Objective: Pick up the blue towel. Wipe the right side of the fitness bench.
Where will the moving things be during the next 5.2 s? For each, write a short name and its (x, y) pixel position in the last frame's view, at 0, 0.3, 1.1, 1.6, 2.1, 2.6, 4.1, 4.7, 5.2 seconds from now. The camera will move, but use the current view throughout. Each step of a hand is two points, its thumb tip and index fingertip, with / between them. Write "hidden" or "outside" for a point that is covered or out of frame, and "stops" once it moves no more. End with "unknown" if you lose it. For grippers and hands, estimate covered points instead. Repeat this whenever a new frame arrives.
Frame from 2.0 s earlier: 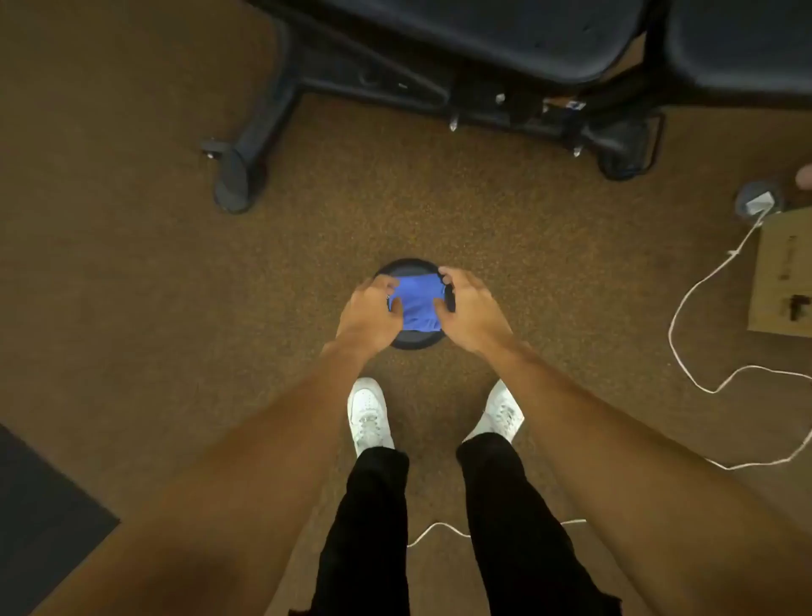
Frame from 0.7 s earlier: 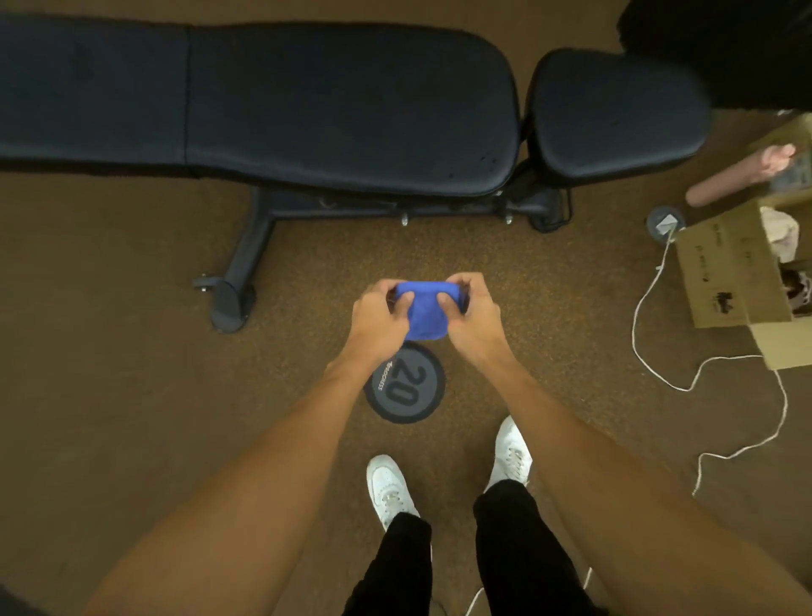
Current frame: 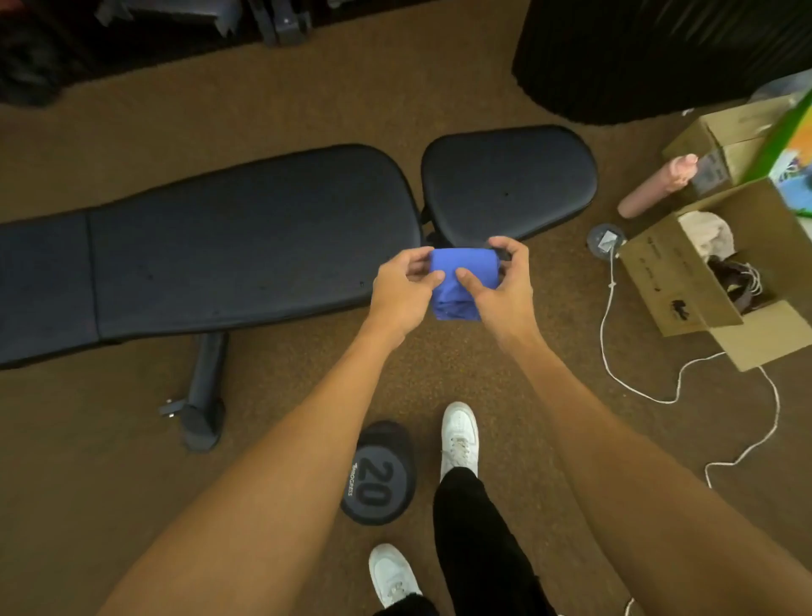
blue towel: (462, 281) (481, 234) (472, 212) (489, 209) (469, 219) (469, 222) (439, 232) (446, 246) (463, 249)
left hand: (433, 278)/(427, 254) (451, 232)/(452, 218) (446, 188)/(450, 187) (459, 155)/(448, 129) stops
right hand: (462, 275)/(489, 246) (488, 226)/(500, 207) (460, 209)/(474, 199) (483, 206)/(493, 191) (462, 217)/(467, 195) (458, 220)/(460, 198) (432, 235)/(449, 202) (446, 252)/(454, 220) (455, 252)/(484, 229)

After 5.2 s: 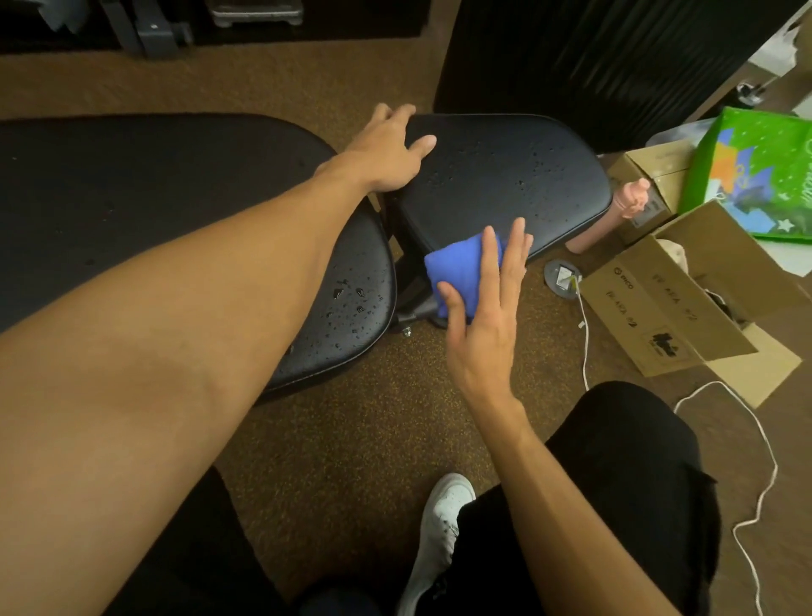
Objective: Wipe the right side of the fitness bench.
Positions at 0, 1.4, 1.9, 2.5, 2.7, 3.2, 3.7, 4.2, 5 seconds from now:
blue towel: (462, 273) (550, 227) (579, 216) (601, 193) (596, 202) (523, 228) (524, 205) (519, 222) (555, 213)
left hand: (429, 140)/(408, 110) (435, 128)/(407, 110) (436, 122)/(407, 112) stops
right hand: (450, 280)/(496, 237) (561, 217)/(564, 229) (594, 207)/(585, 212) (613, 179)/(598, 197) (608, 191)/(609, 196) (506, 217)/(551, 200) (519, 197)/(542, 178) (511, 215)/(526, 191) (552, 208)/(563, 184)

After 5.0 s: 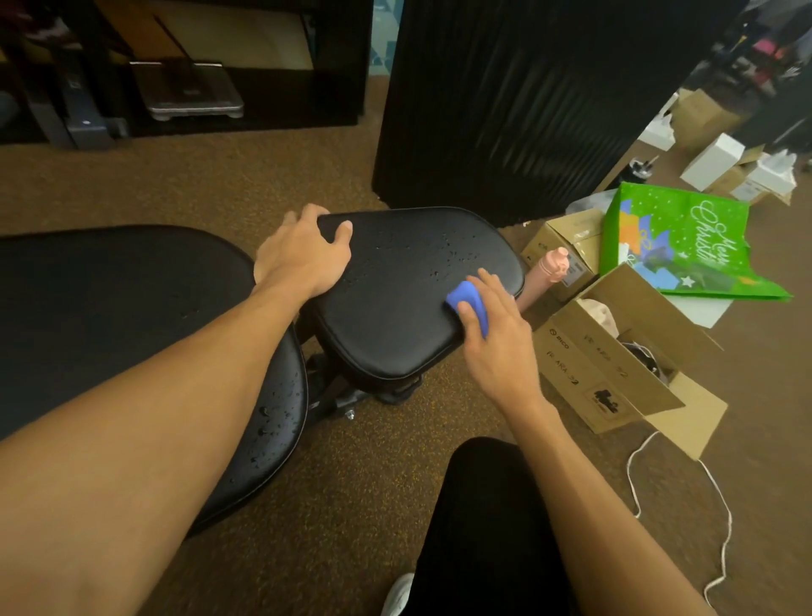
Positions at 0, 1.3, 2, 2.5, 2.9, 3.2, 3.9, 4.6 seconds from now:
blue towel: (468, 304) (506, 258) (499, 260) (491, 237) (484, 235) (490, 245) (482, 250) (481, 262)
right hand: (463, 300)/(473, 275) (500, 258)/(509, 240) (489, 260)/(497, 239) (485, 238)/(499, 224) (477, 237)/(491, 221) (484, 246)/(492, 227) (473, 250)/(481, 230) (472, 261)/(479, 241)

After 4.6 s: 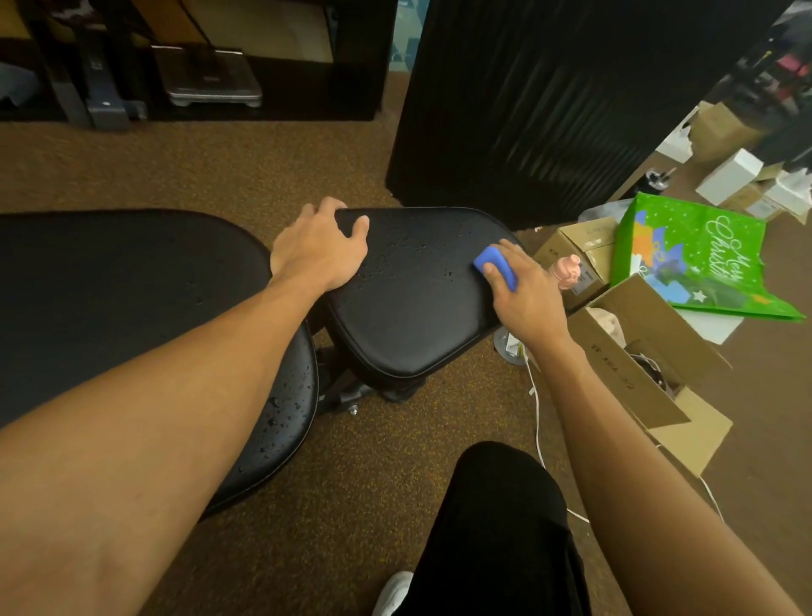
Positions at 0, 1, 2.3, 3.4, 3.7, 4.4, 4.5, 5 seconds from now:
blue towel: (496, 265) (472, 298) (470, 257) (498, 257) (490, 225) (490, 218) (482, 222) (487, 215)
right hand: (487, 263)/(495, 244) (460, 303)/(459, 271) (463, 257)/(476, 235) (489, 257)/(501, 241) (485, 227)/(493, 215) (486, 220)/(490, 217) (477, 225)/(484, 212) (483, 218)/(483, 212)

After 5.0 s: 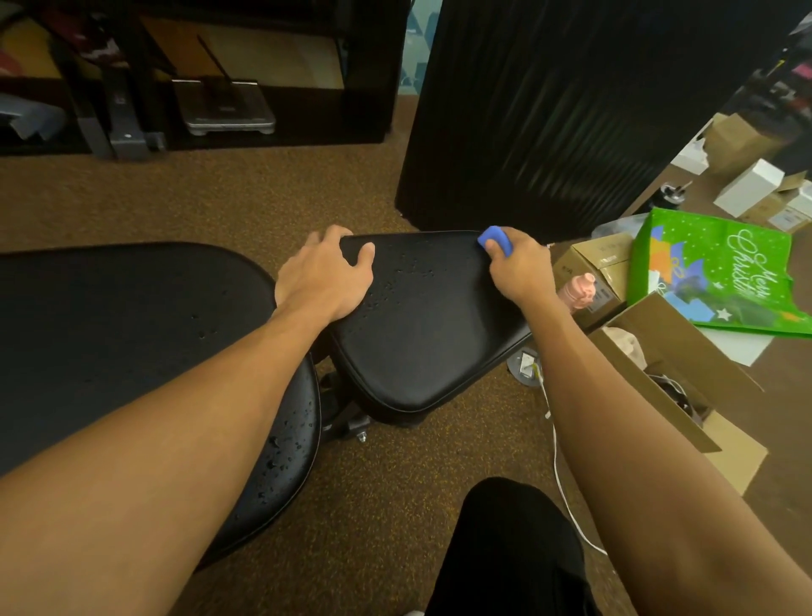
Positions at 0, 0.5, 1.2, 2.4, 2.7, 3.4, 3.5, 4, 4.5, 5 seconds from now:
blue towel: (496, 239) (483, 235) (477, 237) (447, 237) (457, 231) (492, 254) (509, 247) (457, 221) (429, 219) (435, 241)
right hand: (491, 242)/(492, 236) (479, 239)/(480, 235) (470, 244)/(478, 228) (440, 244)/(447, 221) (452, 236)/(462, 217) (484, 258)/(495, 238) (501, 250)/(511, 239) (437, 211)/(445, 234) (404, 218)/(422, 225) (426, 242)/(429, 223)

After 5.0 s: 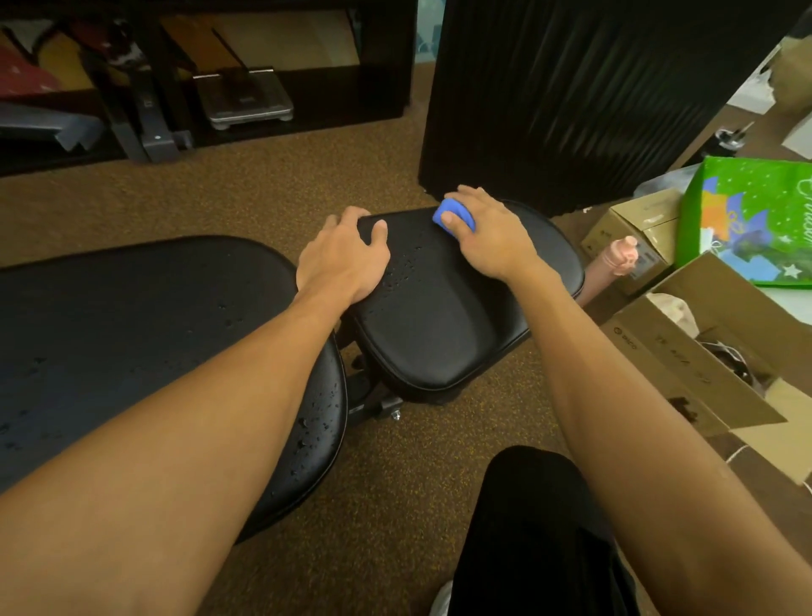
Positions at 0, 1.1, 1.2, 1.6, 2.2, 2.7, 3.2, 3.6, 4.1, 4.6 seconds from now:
blue towel: (455, 215) (465, 217) (443, 221) (437, 215) (445, 217) (444, 224) (450, 266) (449, 277) (453, 251) (427, 232)
right hand: (446, 217)/(449, 196) (456, 219)/(464, 195) (434, 226)/(439, 199) (427, 221)/(432, 198) (432, 223)/(434, 200) (436, 229)/(438, 201) (439, 273)/(431, 241) (435, 284)/(426, 250) (442, 256)/(440, 226) (419, 236)/(428, 209)

